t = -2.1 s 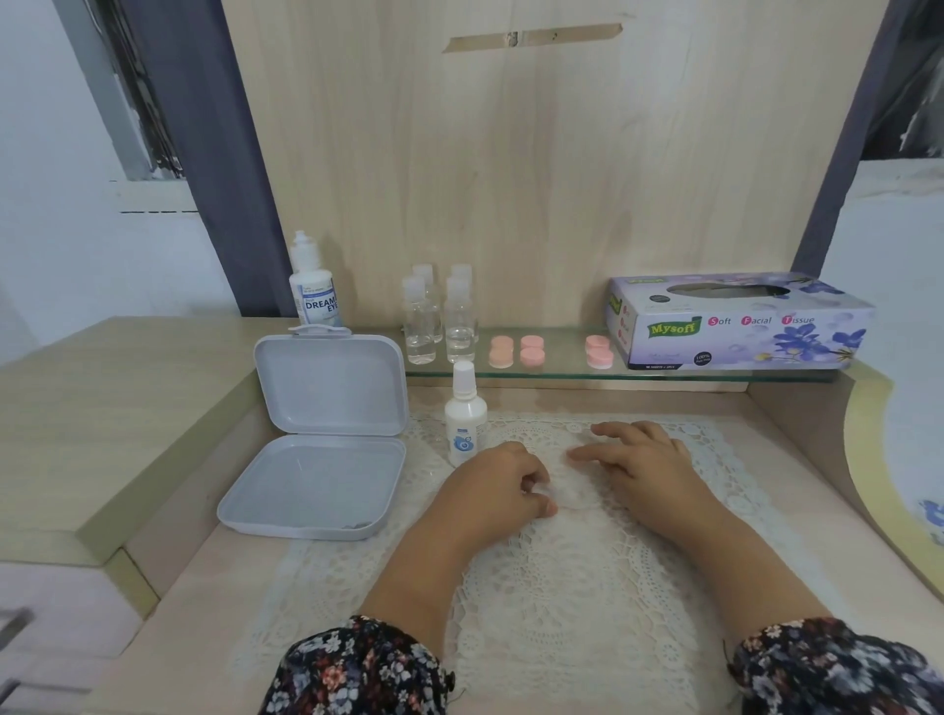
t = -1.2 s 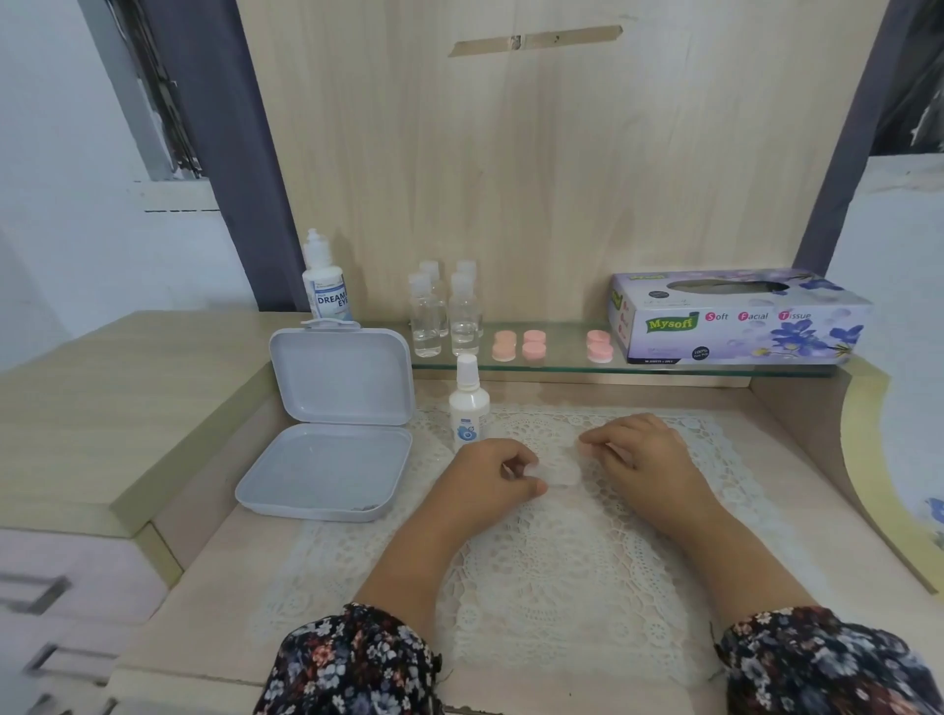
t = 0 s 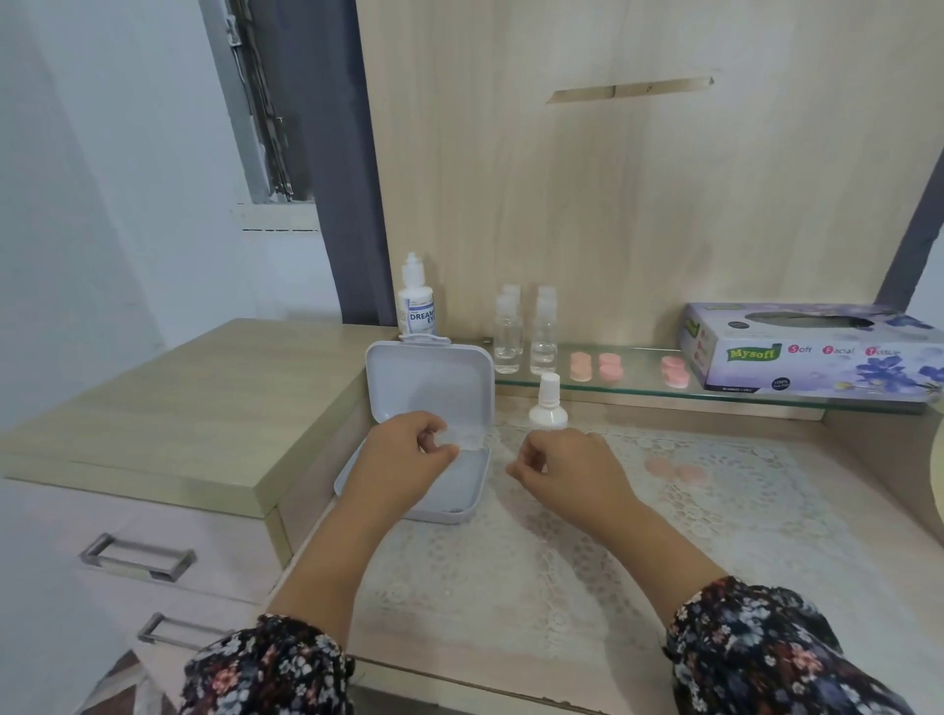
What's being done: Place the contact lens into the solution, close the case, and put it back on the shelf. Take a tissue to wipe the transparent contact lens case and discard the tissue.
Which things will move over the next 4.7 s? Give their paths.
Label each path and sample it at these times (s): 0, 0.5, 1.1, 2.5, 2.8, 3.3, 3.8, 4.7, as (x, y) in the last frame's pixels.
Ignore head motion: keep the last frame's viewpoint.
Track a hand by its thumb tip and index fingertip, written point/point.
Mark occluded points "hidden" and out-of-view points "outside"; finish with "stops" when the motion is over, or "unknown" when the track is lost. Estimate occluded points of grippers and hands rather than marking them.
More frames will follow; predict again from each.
transparent contact lens case: (463, 439) (454, 455) (463, 441) (640, 499) (644, 489) hidden hidden hidden
left hand: (450, 442)/(444, 425) (428, 489)/(444, 456) (449, 438)/(434, 418) (630, 499)/(615, 477) (623, 480)/(621, 477) (711, 332)/(709, 342) (727, 332)/(723, 339) (731, 331)/(727, 324)
right hand: (508, 456)/(525, 466) (496, 471)/(507, 477) (514, 487)/(499, 488) (667, 465)/(653, 460) (665, 458)/(662, 462) (796, 308)/(781, 326) (743, 324)/(788, 335) (796, 293)/(805, 298)

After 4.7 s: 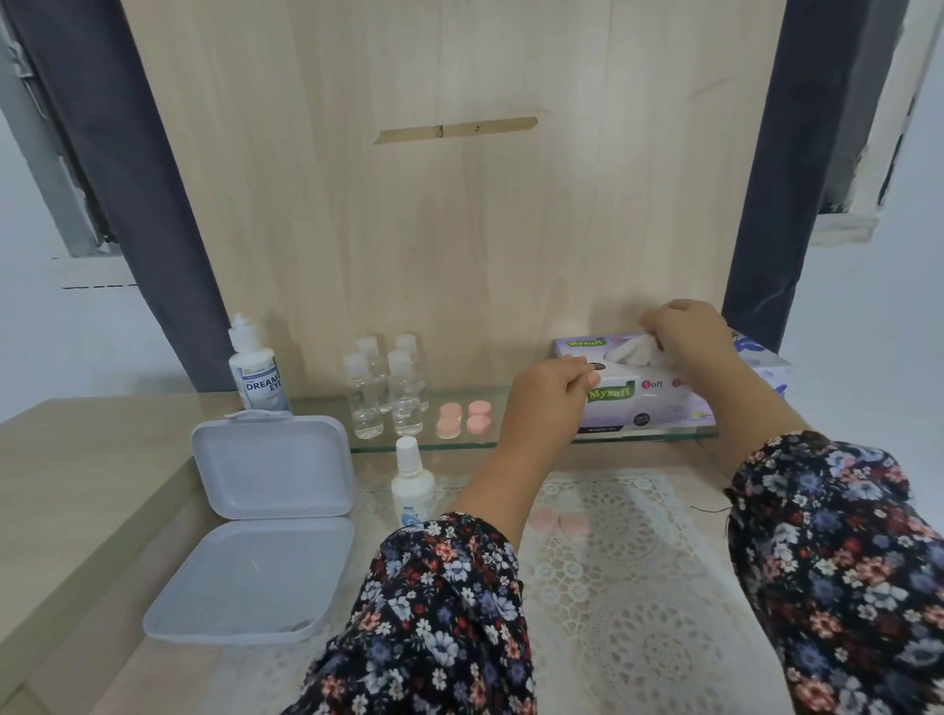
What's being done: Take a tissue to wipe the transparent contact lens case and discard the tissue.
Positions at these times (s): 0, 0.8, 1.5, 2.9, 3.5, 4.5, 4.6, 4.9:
white tissue: (637, 351) (620, 330) (485, 521) hidden (493, 568) (500, 567) (500, 564) (481, 543)
left hand: (588, 372)/(587, 362) (581, 378)/(566, 336) (471, 516)/(474, 518) (506, 602)/(511, 568) (500, 559)/(499, 553) (491, 568)/(498, 554) (499, 564)/(497, 553) (497, 533)/(485, 540)
right hand: (646, 325)/(654, 330) (686, 273)/(676, 271) (533, 515)/(512, 519) (512, 571)/(531, 569) (512, 571)/(523, 562) (515, 571)/(534, 563) (513, 569)/(529, 562) (512, 571)/(521, 559)

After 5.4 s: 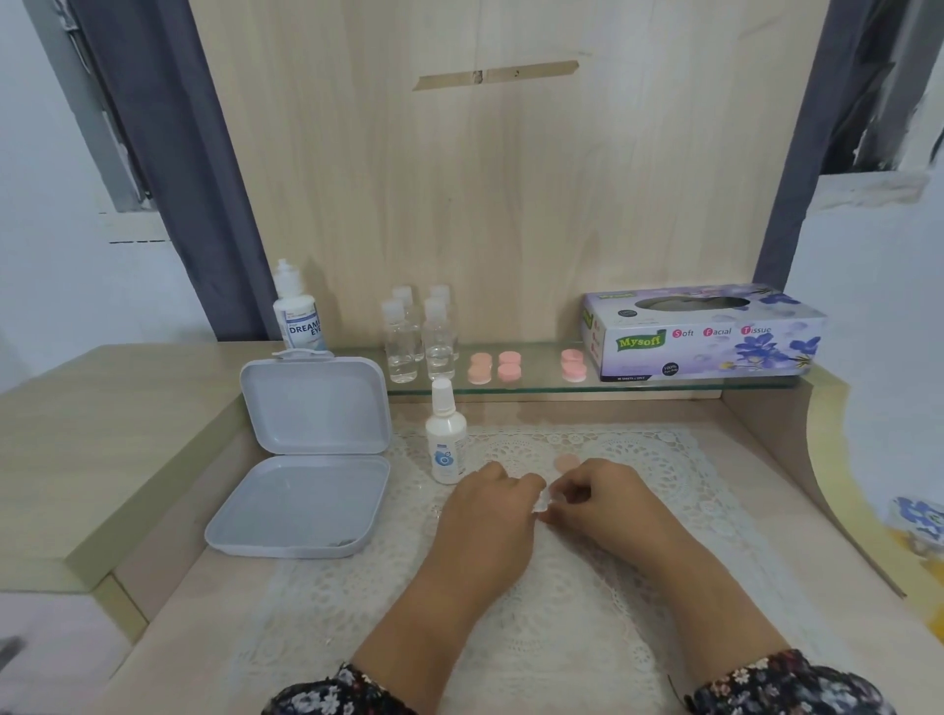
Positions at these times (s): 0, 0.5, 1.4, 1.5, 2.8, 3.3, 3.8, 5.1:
white tissue: (540, 503) (505, 459) (525, 468) (534, 495) (556, 492) (545, 481) (556, 503) (517, 448)
left hand: (531, 543)/(539, 515) (507, 455)/(515, 446) (503, 484)/(513, 472) (509, 518)/(525, 498) (547, 492)/(565, 472) (546, 469)/(538, 459) (550, 488)/(560, 468) (505, 458)/(521, 441)

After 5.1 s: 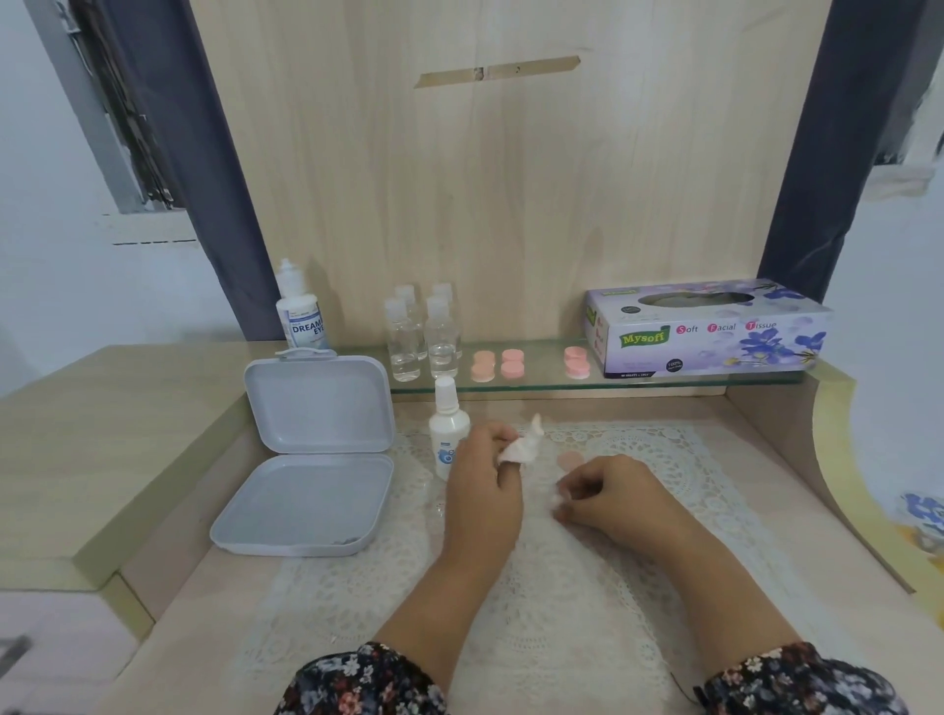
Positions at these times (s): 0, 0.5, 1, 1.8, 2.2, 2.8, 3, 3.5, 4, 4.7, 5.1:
transparent contact lens case: (552, 498) (552, 498) (553, 499) (554, 493) (568, 455) (556, 465) (553, 461) (555, 463) (547, 468) (556, 455) (544, 466)
white tissue: (521, 445) (573, 498) (528, 452) (541, 505) (508, 445) (525, 455) (520, 453) (524, 459) (521, 460) (521, 435) (523, 443)
left hand: (509, 455)/(525, 438) (551, 507)/(564, 487) (519, 458)/(528, 444) (521, 511)/(535, 498) (513, 453)/(518, 444) (512, 460)/(529, 446) (509, 458)/(524, 442) (513, 460)/(529, 450) (511, 459)/(526, 445) (512, 444)/(515, 429) (506, 448)/(507, 430)
right hand: (551, 509)/(554, 493) (567, 506)/(580, 515) (551, 511)/(558, 501) (548, 514)/(557, 495) (573, 460)/(581, 446) (555, 470)/(556, 447) (557, 465)/(560, 444) (558, 466)/(558, 445) (550, 477)/(547, 453) (564, 457)/(572, 439) (553, 478)/(553, 447)

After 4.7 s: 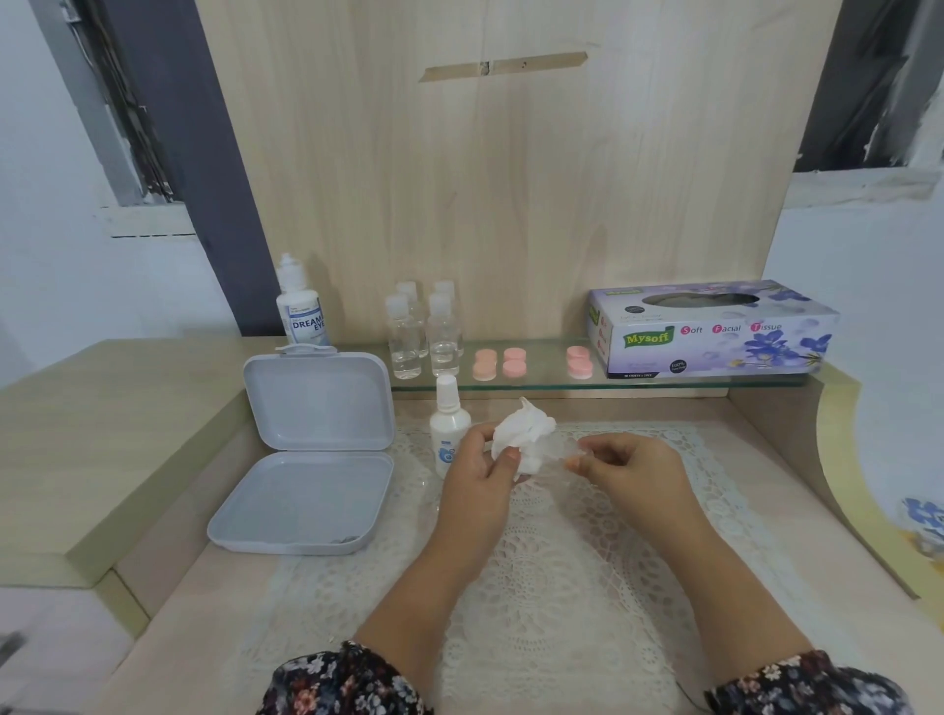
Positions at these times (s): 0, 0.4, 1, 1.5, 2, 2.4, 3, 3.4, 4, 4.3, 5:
transparent contact lens case: (558, 456) (545, 466) (557, 456) (551, 458) (543, 459) (546, 458) (540, 455) (537, 459) (541, 459) (541, 456) (537, 444)
white tissue: (522, 435) (524, 443) (526, 452) (526, 454) (530, 443) (535, 445) (544, 429) (533, 431) (570, 465) (555, 448) (565, 437)
left hand: (513, 444)/(516, 428) (507, 448)/(509, 429) (531, 473)/(531, 425) (540, 464)/(531, 433) (536, 455)/(531, 431) (538, 463)/(532, 434) (539, 468)/(536, 439) (538, 476)/(541, 448) (543, 473)/(548, 445) (543, 476)/(549, 451) (541, 453)/(544, 430)
right hand: (566, 457)/(573, 440) (554, 479)/(554, 447) (554, 461)/(558, 433) (546, 463)/(547, 434) (558, 460)/(545, 442) (561, 443)/(547, 446) (563, 441)/(548, 437) (561, 439)/(545, 445) (572, 462)/(563, 465) (575, 468)/(563, 476) (574, 430)/(567, 439)

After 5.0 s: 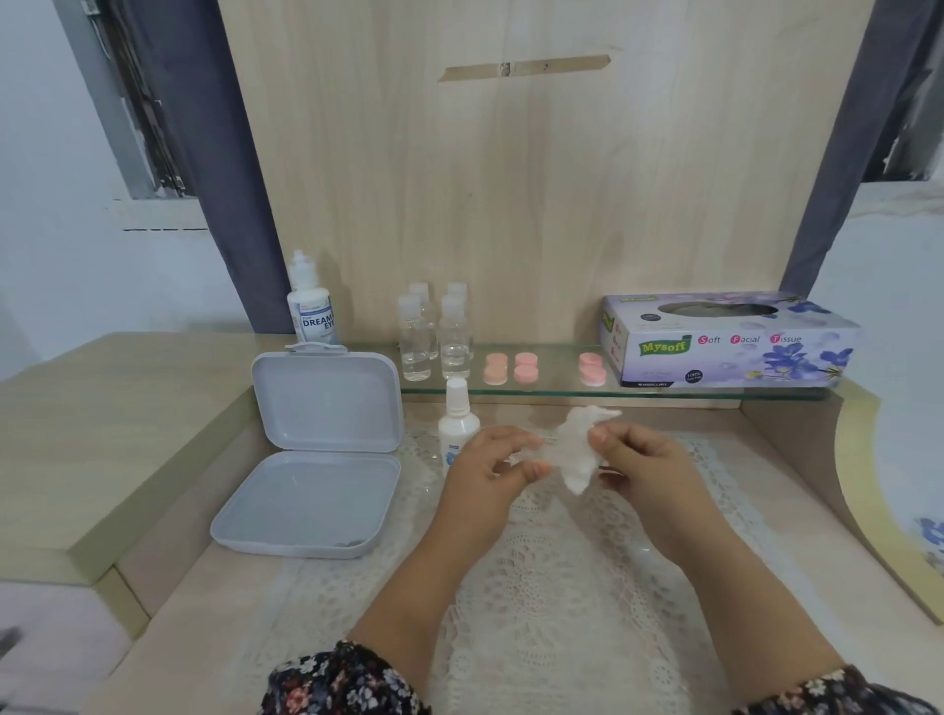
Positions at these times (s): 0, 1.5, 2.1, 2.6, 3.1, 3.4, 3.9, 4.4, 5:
transparent contact lens case: (549, 451) (554, 492) (539, 505) hidden hidden hidden hidden hidden hidden
white tissue: (577, 445) (512, 435) (494, 479) (390, 514) (71, 662) outside outside outside outside
left hand: (552, 461)/(557, 438) (517, 457)/(514, 427) (463, 483)/(492, 467) (372, 513)/(363, 483) (34, 667)/(39, 657) outside outside outside outside
right hand: (586, 438)/(579, 446) (566, 495)/(565, 478) (557, 472)/(539, 467) (398, 494)/(388, 481) (73, 641)/(37, 649) outside outside outside outside

